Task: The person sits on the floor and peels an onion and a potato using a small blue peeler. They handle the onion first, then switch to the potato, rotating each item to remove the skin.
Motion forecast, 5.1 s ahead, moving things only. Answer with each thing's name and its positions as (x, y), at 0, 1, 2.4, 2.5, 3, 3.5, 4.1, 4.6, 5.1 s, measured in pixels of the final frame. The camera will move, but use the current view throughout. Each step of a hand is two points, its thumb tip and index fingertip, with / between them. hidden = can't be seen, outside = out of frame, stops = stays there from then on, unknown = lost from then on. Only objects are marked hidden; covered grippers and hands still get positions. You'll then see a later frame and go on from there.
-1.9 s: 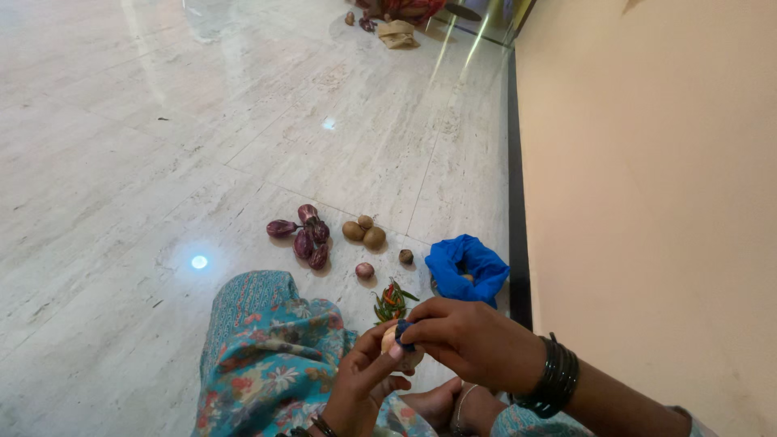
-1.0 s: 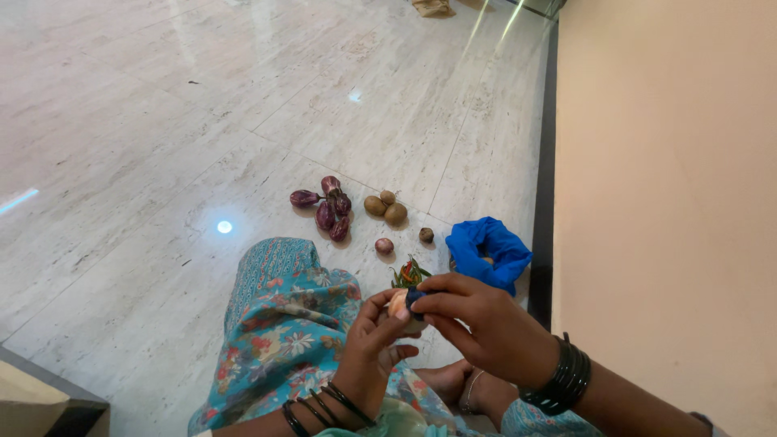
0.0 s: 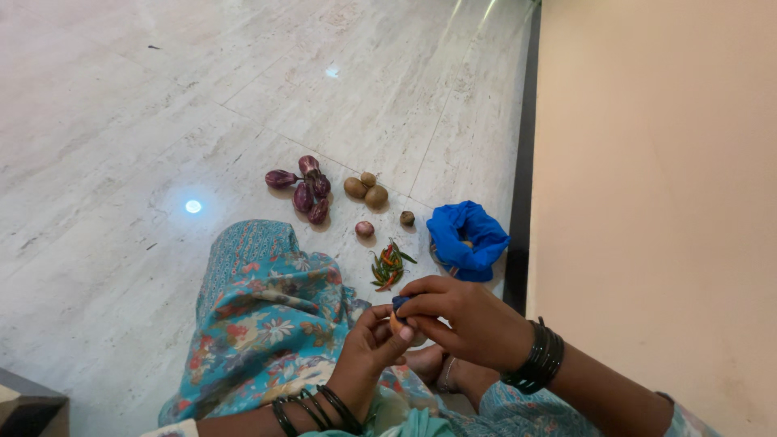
pale tan onion: (399, 323) (398, 309) (408, 332) (406, 329) (401, 316) (407, 321) (403, 321) (385, 303) (403, 326)
left hand: (405, 328)/(403, 311) (397, 317)/(391, 295) (412, 337)/(415, 315) (411, 331)/(413, 309) (398, 320)/(400, 305) (408, 327)/(413, 309) (402, 325)/(405, 303) (383, 308)/(381, 295) (401, 330)/(412, 317)
right hand: (414, 324)/(403, 316) (410, 313)/(400, 294) (410, 329)/(404, 316) (411, 325)/(402, 311) (416, 318)/(405, 306) (415, 319)/(405, 307) (412, 321)/(403, 312) (411, 315)/(399, 298) (407, 316)/(394, 306)

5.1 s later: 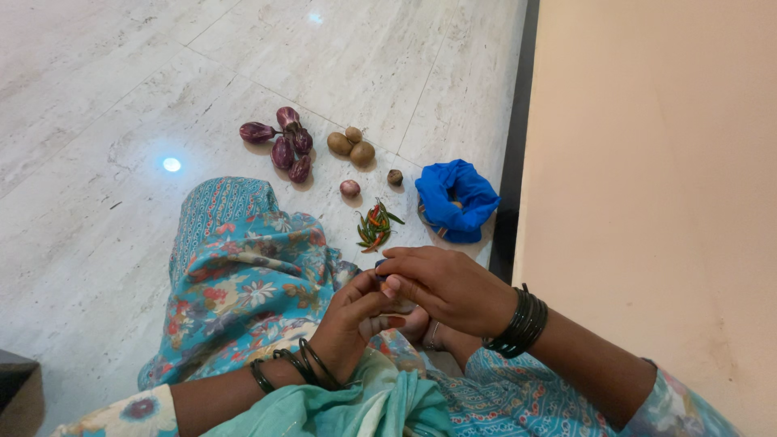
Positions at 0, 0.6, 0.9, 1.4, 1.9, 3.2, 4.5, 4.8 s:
pale tan onion: (388, 289) (387, 284) (384, 291) (385, 295) (370, 264) (384, 279) (381, 273) (376, 274)
small dark blue cloth-like peeler: (382, 268) (385, 264) (386, 275) (388, 282) (389, 262) (397, 268) (397, 253) (383, 262)
left hand: (386, 294)/(397, 280) (378, 289)/(384, 273) (381, 291)/(385, 271) (399, 306)/(390, 277) (373, 273)/(364, 255) (388, 291)/(378, 265) (385, 287)/(381, 253) (384, 281)/(378, 255)
right hand: (392, 282)/(379, 270) (408, 278)/(385, 250) (398, 291)/(390, 277) (398, 299)/(382, 282) (397, 278)/(387, 263) (404, 258)/(387, 249) (389, 264)/(382, 247) (391, 279)/(375, 256)

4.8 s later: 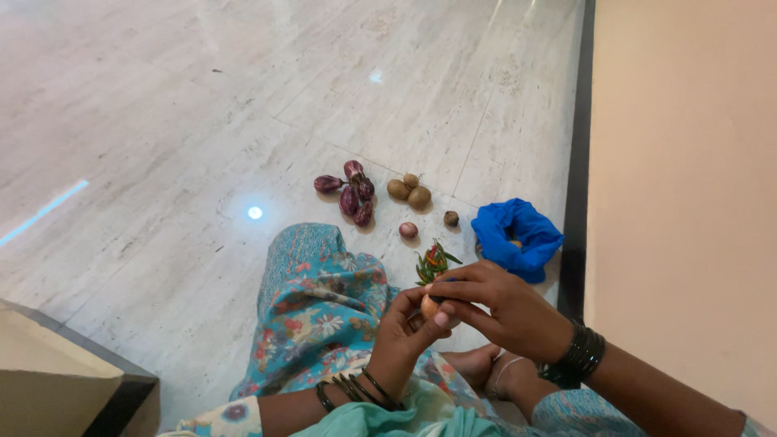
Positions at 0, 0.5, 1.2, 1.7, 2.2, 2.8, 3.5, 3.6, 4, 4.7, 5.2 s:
pale tan onion: (435, 308) (439, 310) (438, 307) (447, 317) (446, 313) (447, 320) (500, 258) (518, 243) (493, 180) (472, 184) (479, 187)
small dark blue cloth-like peeler: (441, 295) (458, 299) (464, 308) (468, 311) (474, 313) (472, 321) (539, 270) (556, 262) (524, 190) (490, 200) (496, 209)
left hand: (442, 315)/(436, 292) (438, 313)/(436, 294) (436, 311)/(432, 292) (446, 325)/(446, 300) (449, 320)/(447, 300) (451, 327)/(445, 302) (512, 280)/(501, 241) (527, 265)/(518, 225) (508, 185)/(493, 168) (485, 193)/(467, 175) (492, 193)/(470, 179)
right hand: (448, 311)/(433, 290) (461, 310)/(446, 290) (469, 319)/(445, 291) (471, 315)/(448, 297) (468, 313)/(449, 295) (473, 316)/(452, 300) (529, 280)/(528, 246) (546, 268)/(547, 233) (523, 190)/(521, 170) (495, 209)/(497, 190) (508, 217)/(509, 199)

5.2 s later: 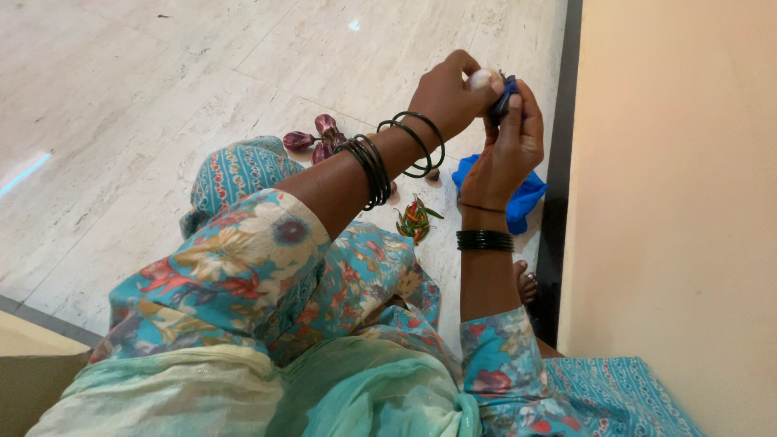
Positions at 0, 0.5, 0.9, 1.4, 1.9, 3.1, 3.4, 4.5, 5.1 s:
pale tan onion: (484, 84) (495, 101) (485, 77) (495, 72) (490, 65) (492, 93) (490, 60) (507, 95) (497, 96)
small dark blue cloth-like peeler: (504, 97) (523, 104) (517, 102) (514, 96) (505, 97) (515, 87) (510, 86) (531, 90) (520, 94)
left hand: (499, 86)/(474, 79) (500, 115)/(497, 82) (499, 79)/(478, 66) (510, 73)/(495, 50) (502, 74)/(477, 53) (504, 107)/(490, 81) (503, 67)/(479, 47) (512, 105)/(504, 80) (507, 113)/(492, 84)
right hand: (517, 103)/(517, 84) (544, 100)/(538, 87) (532, 102)/(543, 86) (516, 103)/(516, 85) (519, 101)/(517, 82) (529, 97)/(522, 76) (520, 98)/(524, 76) (544, 100)/(543, 80) (532, 98)/(525, 83)

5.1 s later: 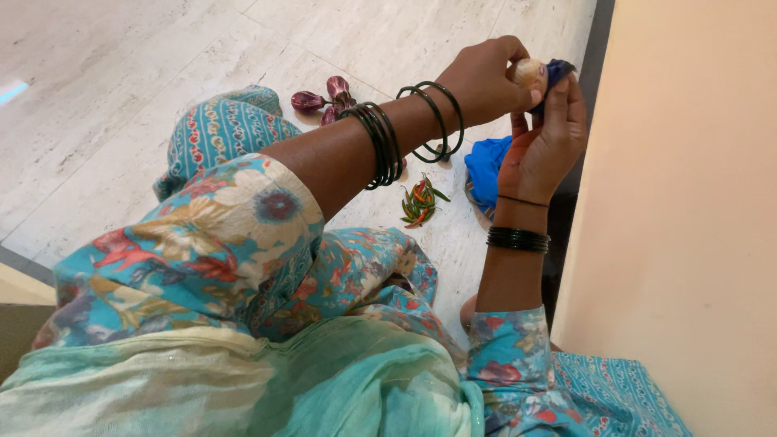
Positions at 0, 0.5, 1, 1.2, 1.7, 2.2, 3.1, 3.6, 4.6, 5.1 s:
pale tan onion: (528, 78) (525, 67) (525, 40) (531, 93) (532, 55) (525, 47) (527, 59) (530, 68) (527, 44) (520, 49)
small dark blue cloth-like peeler: (555, 78) (549, 75) (530, 83) (554, 80) (541, 84) (532, 85) (542, 76) (551, 77) (532, 83) (533, 78)
left hand: (537, 97)/(524, 65) (532, 82)/(523, 53) (536, 57)/(517, 27) (532, 109)/(523, 73) (542, 76)/(525, 40) (539, 62)/(521, 33) (535, 72)/(526, 48) (539, 74)/(520, 56) (538, 57)/(513, 53) (529, 68)/(514, 52)
right hand: (568, 83)/(561, 66) (557, 85)/(564, 64) (544, 87)/(549, 68) (571, 85)/(560, 63) (555, 89)/(552, 65) (546, 88)/(546, 67) (549, 90)/(552, 66) (555, 88)/(557, 68) (545, 93)/(541, 68) (542, 92)/(542, 68)

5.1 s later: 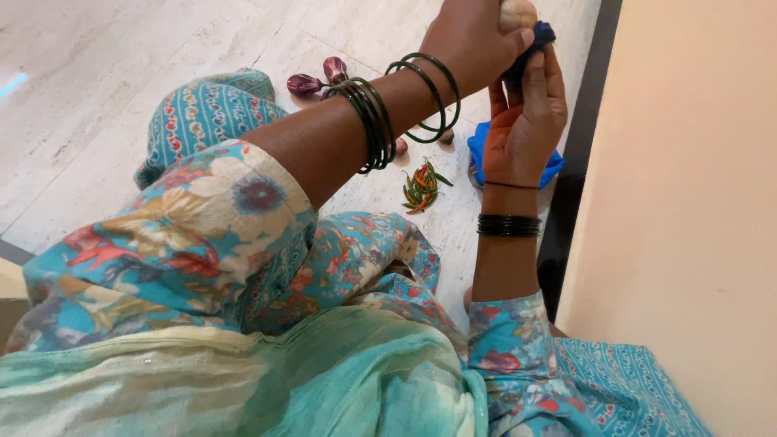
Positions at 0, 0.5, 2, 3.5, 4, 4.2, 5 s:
pale tan onion: (517, 16) (510, 14) (513, 59) (524, 24) (518, 26) (516, 24) (520, 56)
small dark blue cloth-like peeler: (532, 47) (522, 48) (537, 59) (536, 55) (531, 57) (525, 60) (544, 63)
left hand: (527, 36)/(510, 20) (521, 35)/(505, 5) (520, 78)/(507, 41) (531, 52)/outside (520, 52)/outside (522, 48)/outside (526, 78)/(522, 31)
right hand: (542, 63)/(541, 36) (529, 64)/(529, 38) (548, 70)/(540, 50) (544, 69)/(540, 44) (539, 70)/(540, 48) (535, 71)/(532, 48) (547, 74)/(546, 51)

